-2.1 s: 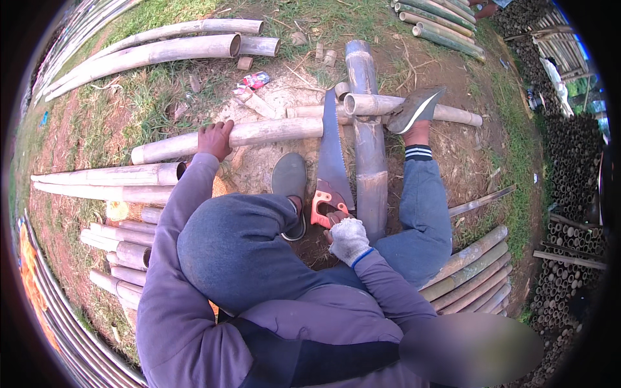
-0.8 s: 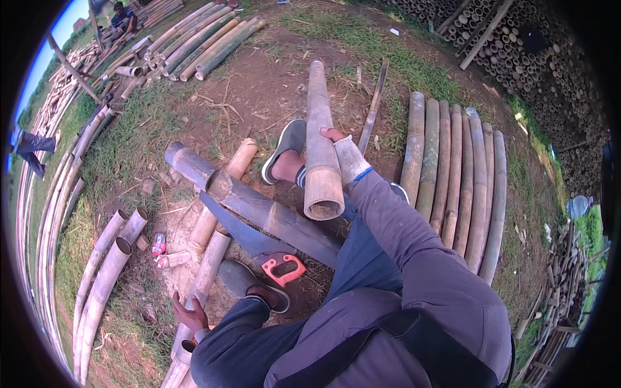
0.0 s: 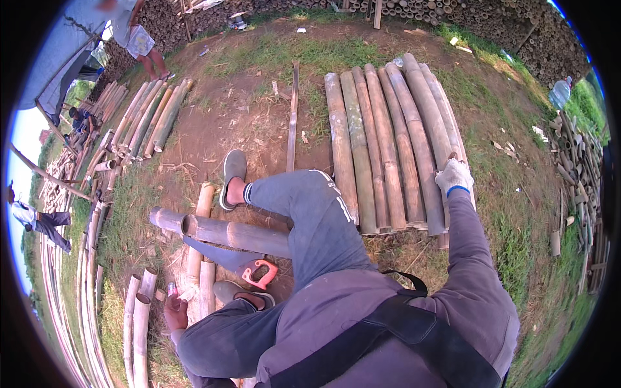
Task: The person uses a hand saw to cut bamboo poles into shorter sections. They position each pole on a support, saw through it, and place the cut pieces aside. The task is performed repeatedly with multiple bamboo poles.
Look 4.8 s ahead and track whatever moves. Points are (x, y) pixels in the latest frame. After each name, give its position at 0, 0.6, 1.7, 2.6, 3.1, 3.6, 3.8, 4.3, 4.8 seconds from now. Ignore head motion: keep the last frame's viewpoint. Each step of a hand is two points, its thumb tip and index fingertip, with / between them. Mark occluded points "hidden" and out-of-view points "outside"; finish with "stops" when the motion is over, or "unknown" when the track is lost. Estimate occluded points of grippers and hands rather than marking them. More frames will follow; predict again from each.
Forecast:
short cut bamboo section: (434, 131) (405, 106) (405, 106) (405, 106) (405, 106) hidden hidden hidden hidden
short pale bamboo section: (208, 289) (208, 289) (203, 313) (187, 207) (182, 208) (133, 338) outside outside outside
left hand: (183, 302)/(176, 296) (207, 336)/(210, 327) (211, 326)/(194, 319) (175, 258)/(175, 252) (189, 270)/(183, 260) (196, 339)/(182, 346) (227, 387)/outside outside outside
right hand: (438, 172)/(454, 159) (306, 173)/(302, 156) (276, 237)/(262, 221) (185, 188)/(193, 193) (179, 194)/(185, 195) (179, 250)/(172, 239) (235, 226)/(232, 216) (265, 213)/(264, 204) (264, 211)/(267, 205)

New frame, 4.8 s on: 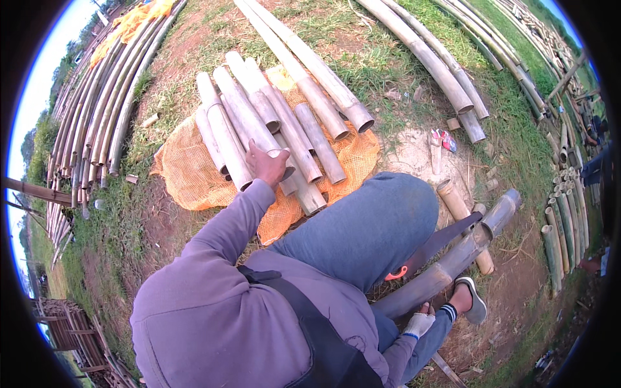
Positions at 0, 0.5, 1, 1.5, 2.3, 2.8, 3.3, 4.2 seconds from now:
short pale bamboo section: (250, 118) (252, 105) stops
long thick bamboo pole: (424, 50) (424, 50) (424, 50) (424, 50) (424, 50) (424, 50) (424, 50) (401, 37)
left hand: (286, 151)/(250, 137) (359, 183)/(359, 172) (360, 189)/(357, 186) (345, 118)/(324, 130) (400, 110)/(394, 90) (387, 135)/(369, 124) (452, 97)/(435, 102) (433, 91)/(431, 98)
right hand: (427, 302)/(428, 303) (429, 307)/(425, 307) (425, 311)/(420, 311) (442, 325)/(446, 334) (437, 328)/(434, 343) (437, 322)/(432, 339) (433, 329)/(439, 342) (449, 307)/(457, 314)

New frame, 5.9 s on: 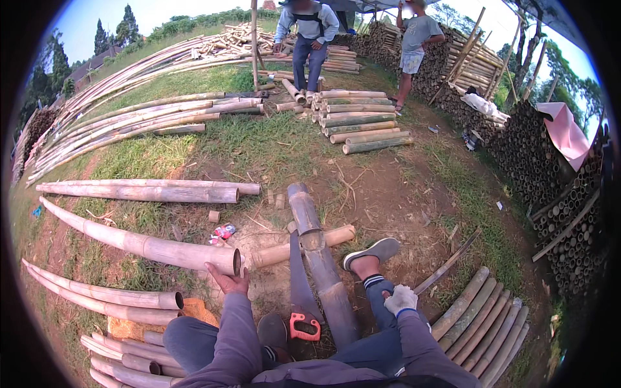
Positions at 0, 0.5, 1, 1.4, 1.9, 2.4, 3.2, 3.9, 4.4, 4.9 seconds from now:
left hand: (204, 264)/(219, 256) (234, 261)/(238, 268) (257, 230)/(249, 218) (208, 283)/(204, 267) (208, 274)/(200, 259) (207, 274)/(200, 259) (208, 275)/(200, 260) (279, 255)/(262, 192) (251, 248)/(255, 212) (221, 266)/(214, 248)

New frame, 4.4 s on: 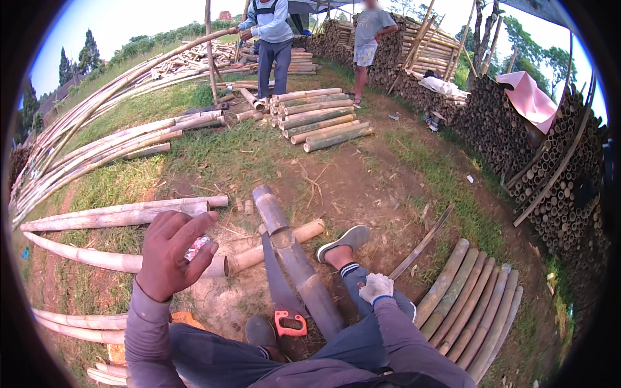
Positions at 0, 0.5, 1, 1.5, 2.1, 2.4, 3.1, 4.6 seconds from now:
left hand: (213, 246)/(210, 212) (200, 279)/(191, 263) (201, 285)/(194, 270) (201, 286)/(193, 270) (201, 286)/(194, 271) (175, 241)/(148, 212) (200, 269)/(193, 238) (200, 284)/(192, 266)
right hand: (360, 285)/(370, 282) (360, 285)/(369, 281) (359, 285)/(369, 281) (360, 285)/(369, 281) (359, 285)/(369, 280) (352, 267)/(381, 247) (368, 245)/(385, 227) (359, 292)/(369, 286)

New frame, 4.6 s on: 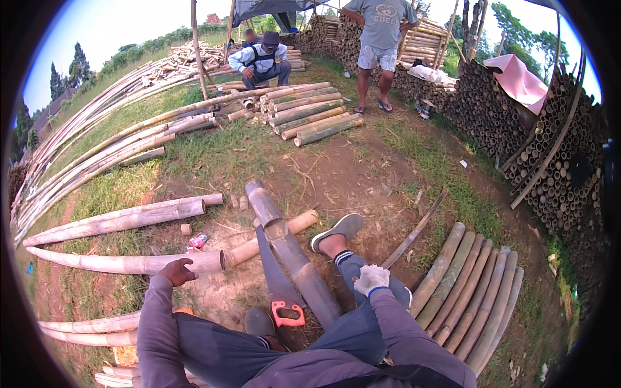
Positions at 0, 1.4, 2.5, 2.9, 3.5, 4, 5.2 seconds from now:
long thick bamboo pole: (118, 264) (118, 264) (118, 264) (143, 259) (124, 259) (110, 273) (154, 272)
left hand: (198, 278)/(190, 262) (194, 243)/(183, 220) (217, 283)/(200, 276) (188, 265)/(193, 283) (169, 261)/(180, 256) (184, 285)/(201, 275) (178, 276)/(191, 271)
right hand: (355, 279)/(365, 272) (364, 242)/(375, 220) (365, 283)/(378, 276) (369, 280)/(383, 274) (280, 270)/(284, 248) (232, 263)/(235, 270) (403, 217)/(407, 225)

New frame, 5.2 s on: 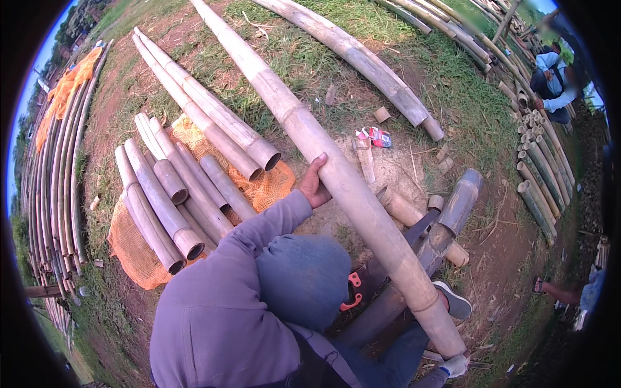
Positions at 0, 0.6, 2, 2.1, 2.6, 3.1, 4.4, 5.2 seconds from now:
hand saw with orange handle: (374, 272) (374, 272) (369, 331) (371, 352) (433, 317) (415, 290) (440, 324) (442, 310)
long thick bamboo pole: (306, 131) (425, 202) (387, 168) (387, 168) (389, 173) (380, 163) (384, 166) (371, 157)
left hand: (323, 151)/(340, 157) (352, 132)/(360, 142) (375, 205)/(390, 186) (389, 205)/(413, 182) (395, 208)/(427, 189) (394, 202)/(404, 195) (395, 215)/(428, 194) (371, 180)/(403, 162)
right hand: (469, 351)/(461, 354) (499, 309)/(504, 318) (333, 371)/(350, 365) (337, 380)/(352, 376) (384, 349)/(393, 348) (357, 327)/(373, 326) (392, 353)/(395, 358) (397, 344)/(404, 346)

